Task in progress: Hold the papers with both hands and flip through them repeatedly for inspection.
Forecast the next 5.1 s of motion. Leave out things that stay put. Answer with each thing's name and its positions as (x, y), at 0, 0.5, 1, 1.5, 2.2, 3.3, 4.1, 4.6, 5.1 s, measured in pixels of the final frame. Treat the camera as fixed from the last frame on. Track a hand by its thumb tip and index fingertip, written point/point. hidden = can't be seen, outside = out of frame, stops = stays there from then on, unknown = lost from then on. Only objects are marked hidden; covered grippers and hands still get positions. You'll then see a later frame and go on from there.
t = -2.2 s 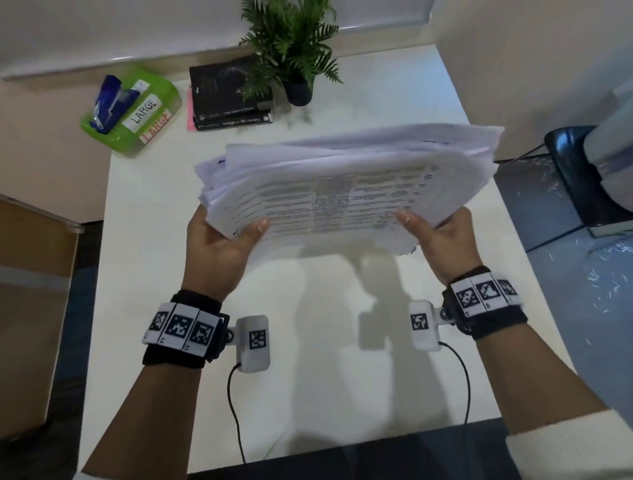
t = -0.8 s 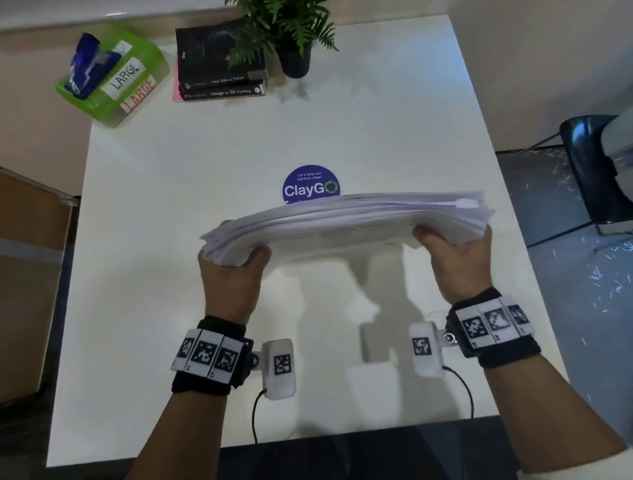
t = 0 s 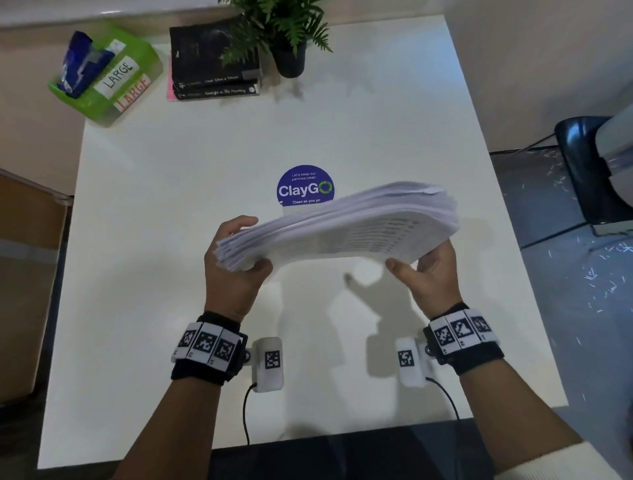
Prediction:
stack of printed white papers: (338, 228) (325, 225) (318, 226) (319, 233) (328, 236) (324, 246) (318, 256) (314, 249) (307, 245)
left hand: (268, 261)/(258, 226) (255, 253)/(236, 231) (243, 243)/(224, 217) (217, 217)/(223, 223) (236, 210)/(232, 225) (228, 255)/(228, 260) (241, 242)/(247, 217) (247, 288)/(241, 286) (242, 277)/(237, 276)
right hand: (394, 253)/(413, 222) (372, 230)/(402, 196) (402, 201)/(410, 201) (417, 205)/(411, 216) (419, 216)/(414, 215) (414, 204)/(412, 213) (412, 191)/(416, 209) (408, 182)/(411, 201) (408, 182)/(412, 204)

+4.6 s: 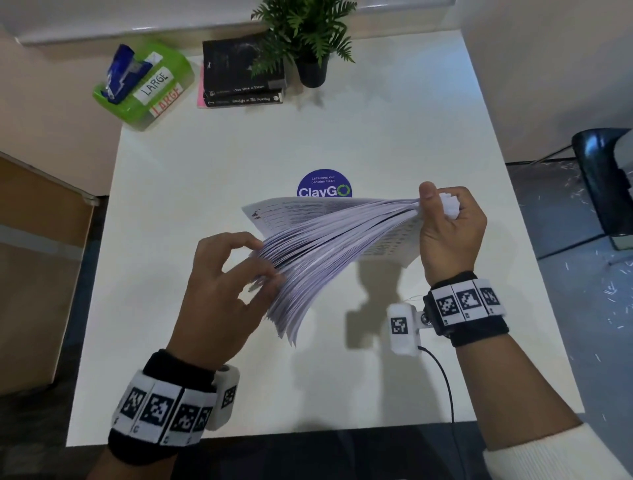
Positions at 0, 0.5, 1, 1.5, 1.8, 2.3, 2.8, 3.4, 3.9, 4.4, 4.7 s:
stack of printed white papers: (336, 242) (330, 239) (329, 237) (333, 230) (340, 228) (353, 207) (355, 231) (353, 254) (350, 259) (349, 266) (349, 266)
left hand: (274, 276)/(268, 274) (269, 266)/(264, 265) (294, 336)/(258, 261) (259, 256)/(241, 213) (268, 235)/(268, 202) (267, 234)/(267, 214) (269, 257)/(266, 222) (273, 272)/(273, 241) (272, 286)/(279, 260) (272, 294)/(279, 266) (271, 295)/(279, 264)
right hand: (426, 183)/(429, 201) (426, 183)/(430, 203) (426, 184)/(432, 207) (426, 191)/(432, 208) (413, 217)/(421, 208) (413, 223)/(427, 205) (433, 243)/(438, 220) (433, 261)/(442, 235) (417, 268)/(421, 243) (433, 240)/(437, 243) (443, 240)/(442, 232)

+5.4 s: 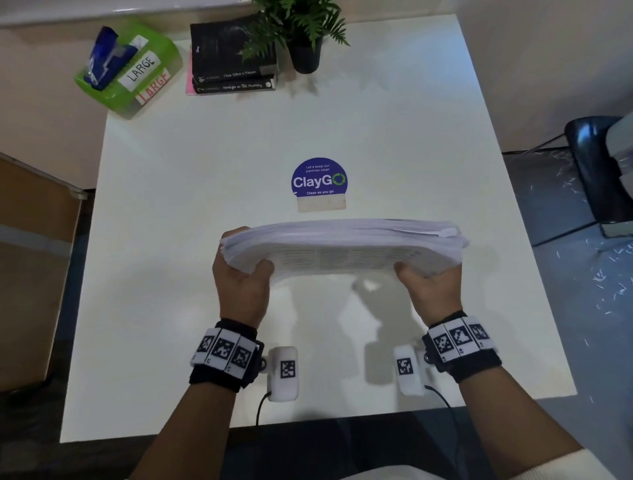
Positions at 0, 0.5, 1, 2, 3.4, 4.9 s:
stack of printed white papers: (341, 246) (348, 263) (339, 275) (352, 199) (350, 238) (355, 208)
left hand: (268, 264)/(262, 237) (276, 274)/(276, 266) (270, 271)/(250, 269) (294, 213)/(294, 196) (281, 238)/(266, 201) (299, 213)/(278, 191)
right hand: (395, 265)/(404, 243) (399, 263)/(403, 249) (389, 285)/(383, 272) (393, 199)/(392, 185) (416, 224)/(428, 201) (395, 213)/(406, 194)

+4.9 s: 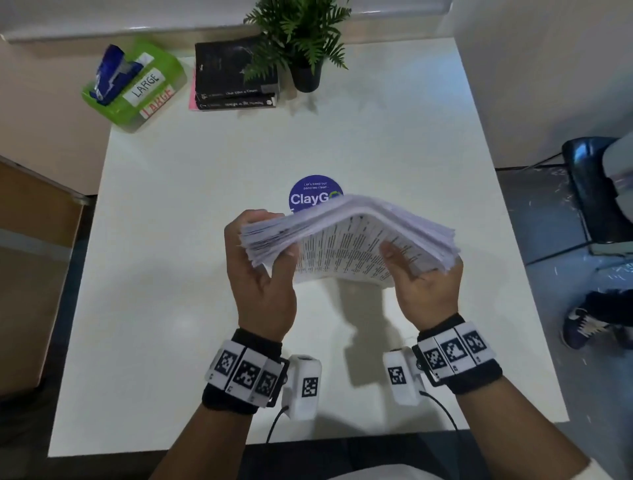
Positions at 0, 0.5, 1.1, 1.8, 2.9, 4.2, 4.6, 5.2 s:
stack of printed white papers: (346, 236) (347, 239) (347, 234) (341, 212) (348, 252) (340, 237) (341, 246) (345, 244)
left hand: (290, 241)/(271, 219) (270, 211)/(274, 212) (277, 209)/(258, 186) (278, 212)/(265, 176) (286, 263)/(278, 254) (281, 213)/(258, 201) (274, 221)/(261, 196) (290, 234)/(257, 180)
right hand: (385, 241)/(396, 222) (426, 208)/(420, 220) (408, 205)/(421, 205) (390, 214)/(413, 189) (391, 259)/(386, 243) (397, 215)/(417, 207) (409, 208)/(428, 200) (401, 241)/(435, 206)

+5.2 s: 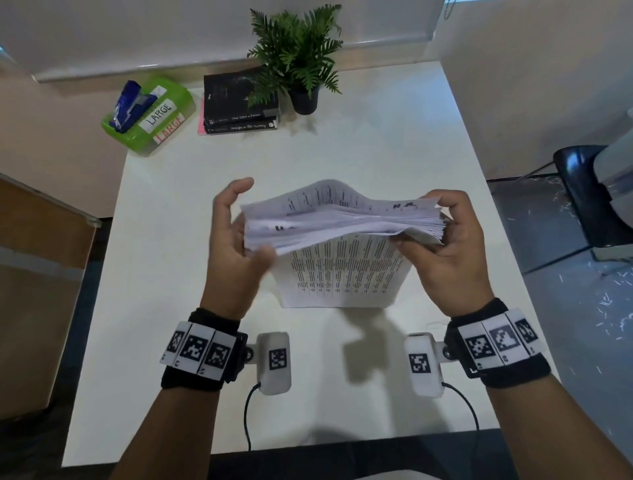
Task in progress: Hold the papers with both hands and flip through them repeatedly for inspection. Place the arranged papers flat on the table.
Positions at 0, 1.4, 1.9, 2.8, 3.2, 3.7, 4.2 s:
stack of printed white papers: (340, 242) (347, 218) (346, 250) (331, 197) (345, 230) (348, 234) (357, 250)
left hand: (290, 233)/(260, 189) (303, 251)/(293, 243) (289, 239)/(283, 225) (278, 218)/(264, 197) (302, 247)/(294, 236) (314, 261)/(293, 279) (302, 220)/(253, 169)
right hand: (392, 240)/(419, 205) (382, 240)/(385, 230) (377, 232)/(396, 213) (399, 217)/(392, 205) (396, 243)/(383, 238) (371, 263)/(373, 252) (391, 244)/(399, 223)

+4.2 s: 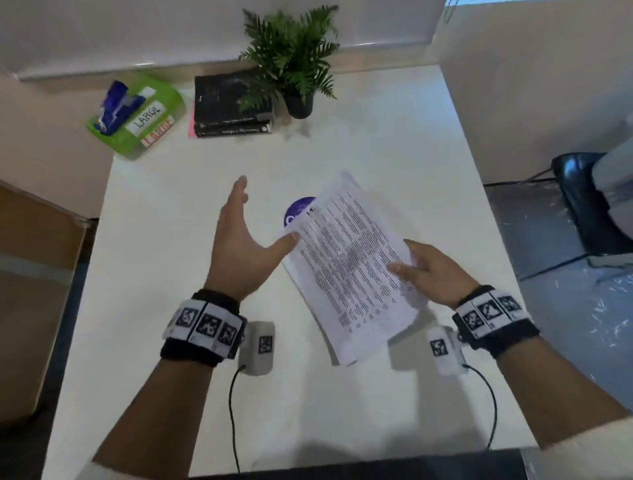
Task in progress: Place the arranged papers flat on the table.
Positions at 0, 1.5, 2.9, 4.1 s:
stack of printed white papers: (351, 267) (347, 298) (325, 279) (323, 281)
left hand: (293, 237)/(241, 182) (300, 271)/(291, 260) (297, 284)/(278, 251) (315, 250)/(303, 220)
right hand: (387, 261)/(395, 237) (391, 293)/(394, 282) (368, 298)/(379, 309) (319, 246)/(338, 214)

